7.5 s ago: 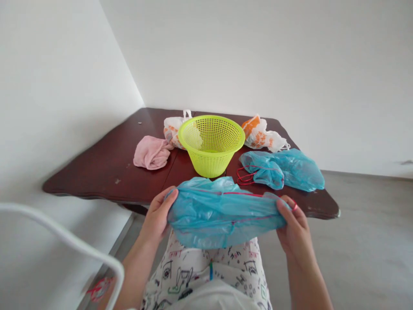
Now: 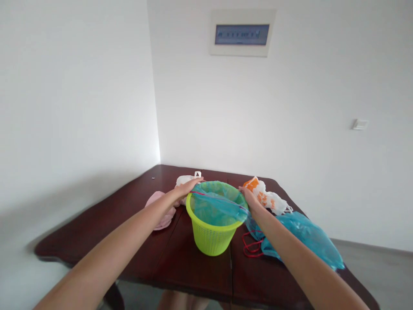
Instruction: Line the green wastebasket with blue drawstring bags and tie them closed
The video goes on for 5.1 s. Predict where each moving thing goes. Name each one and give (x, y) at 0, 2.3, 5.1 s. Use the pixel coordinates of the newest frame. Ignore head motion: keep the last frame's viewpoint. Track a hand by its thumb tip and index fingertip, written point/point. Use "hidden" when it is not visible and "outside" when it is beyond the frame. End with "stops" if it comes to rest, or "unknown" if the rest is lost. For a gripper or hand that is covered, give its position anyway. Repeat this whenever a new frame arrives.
blue drawstring bag: (217, 207) (223, 225) (229, 226)
white and orange plastic bag: (186, 183) (186, 183) (232, 212)
right hand: (235, 187)/(231, 191) (223, 194)/(224, 197) (262, 278)/(261, 261)

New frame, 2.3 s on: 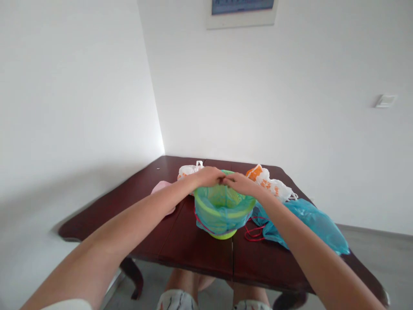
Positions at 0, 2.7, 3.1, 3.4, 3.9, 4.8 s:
blue drawstring bag: (223, 211) (228, 212) (228, 212) (225, 211) (229, 206) (231, 185)
white and orange plastic bag: (190, 171) (233, 199) (227, 201) stops
left hand: (216, 175)/(221, 179) (238, 213)/(244, 214) (202, 193)/(205, 194) (208, 224)/(210, 222) (214, 215)/(208, 218) (216, 154)/(206, 159)
right hand: (223, 181)/(224, 185) (263, 259)/(262, 244) (263, 255)/(263, 243) (243, 229)/(241, 219) (258, 223)/(263, 232) (254, 161)/(261, 169)

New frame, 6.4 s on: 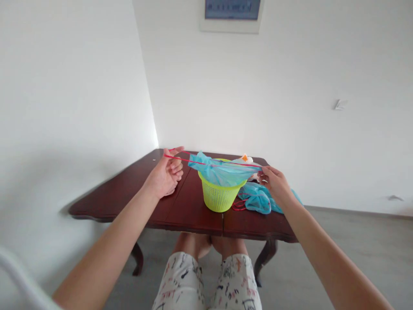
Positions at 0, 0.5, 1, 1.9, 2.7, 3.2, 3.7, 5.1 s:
blue drawstring bag: (221, 171) (227, 174) (228, 179) (225, 172) (226, 184) (229, 183) (234, 198) (231, 194)
left hand: (170, 147)/(183, 149) (231, 161)/(233, 156) unknown
right hand: (259, 167)/(261, 173) (247, 157)/(251, 167) (261, 148)/(257, 136) (255, 144)/(287, 124) (241, 147)/(242, 151) (256, 144)/(245, 147) (220, 156)/(225, 168) (234, 159)/(230, 161)

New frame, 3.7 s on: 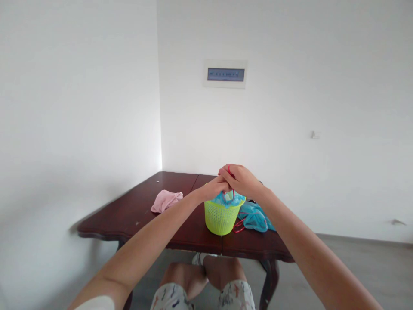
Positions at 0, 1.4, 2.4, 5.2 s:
blue drawstring bag: (228, 199) (227, 197) (221, 188) (207, 181)
pink cloth: (166, 201) (166, 201) (166, 201) (225, 186)
right hand: (218, 171)/(222, 180) (228, 174)/(226, 176) (223, 184)/(224, 187) (227, 198)/(230, 186)

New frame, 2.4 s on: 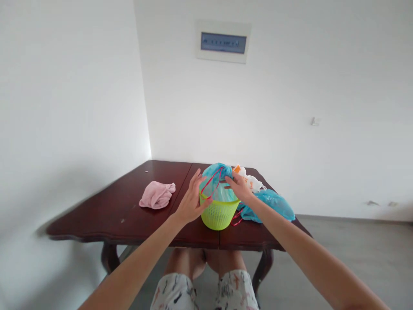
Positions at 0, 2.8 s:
blue drawstring bag: (218, 180) (202, 171)
pink cloth: (157, 195) (229, 193)
left hand: (212, 200)/(207, 178) (214, 212)/(198, 187)
right hand: (222, 177)/(222, 180) (227, 195)/(231, 181)

